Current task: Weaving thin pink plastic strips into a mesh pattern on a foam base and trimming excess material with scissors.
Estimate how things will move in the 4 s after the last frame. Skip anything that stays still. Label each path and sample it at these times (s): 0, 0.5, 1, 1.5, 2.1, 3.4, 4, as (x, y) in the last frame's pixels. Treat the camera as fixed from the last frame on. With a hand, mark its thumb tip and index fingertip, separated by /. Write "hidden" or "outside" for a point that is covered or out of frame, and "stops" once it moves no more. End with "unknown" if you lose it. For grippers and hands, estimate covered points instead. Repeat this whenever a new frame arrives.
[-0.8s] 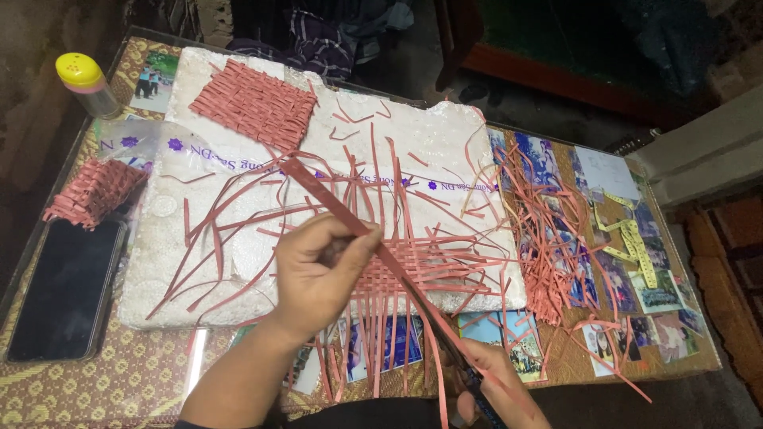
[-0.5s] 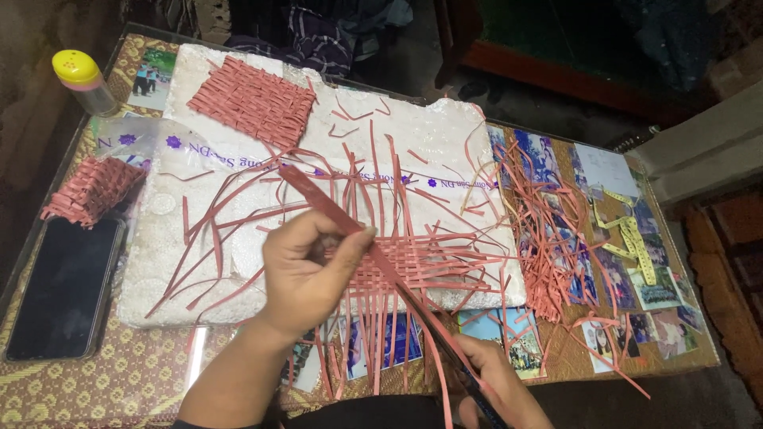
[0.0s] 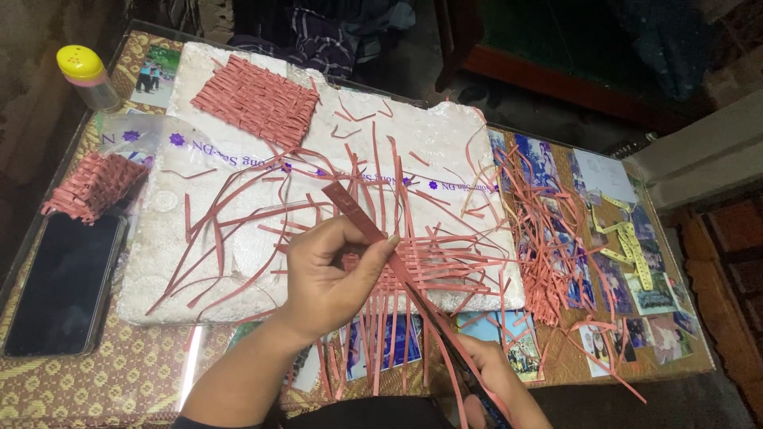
wide pink plastic strip: (398, 269) (399, 269) (387, 274) (407, 290) (407, 287) (420, 292) (421, 293)
left hand: (390, 245)/(366, 259) (393, 244)/(371, 261) (360, 236)/(346, 233) (390, 248)/(375, 260) (391, 248)/(369, 265) (405, 263)/(379, 214) (407, 266)/(385, 217)
right hand: (447, 373)/(432, 333) (440, 392)/(440, 373) (437, 366)/(420, 368) (447, 333)/(422, 339) (437, 366)/(427, 358) (447, 393)/(422, 344) (440, 369)/(417, 358)

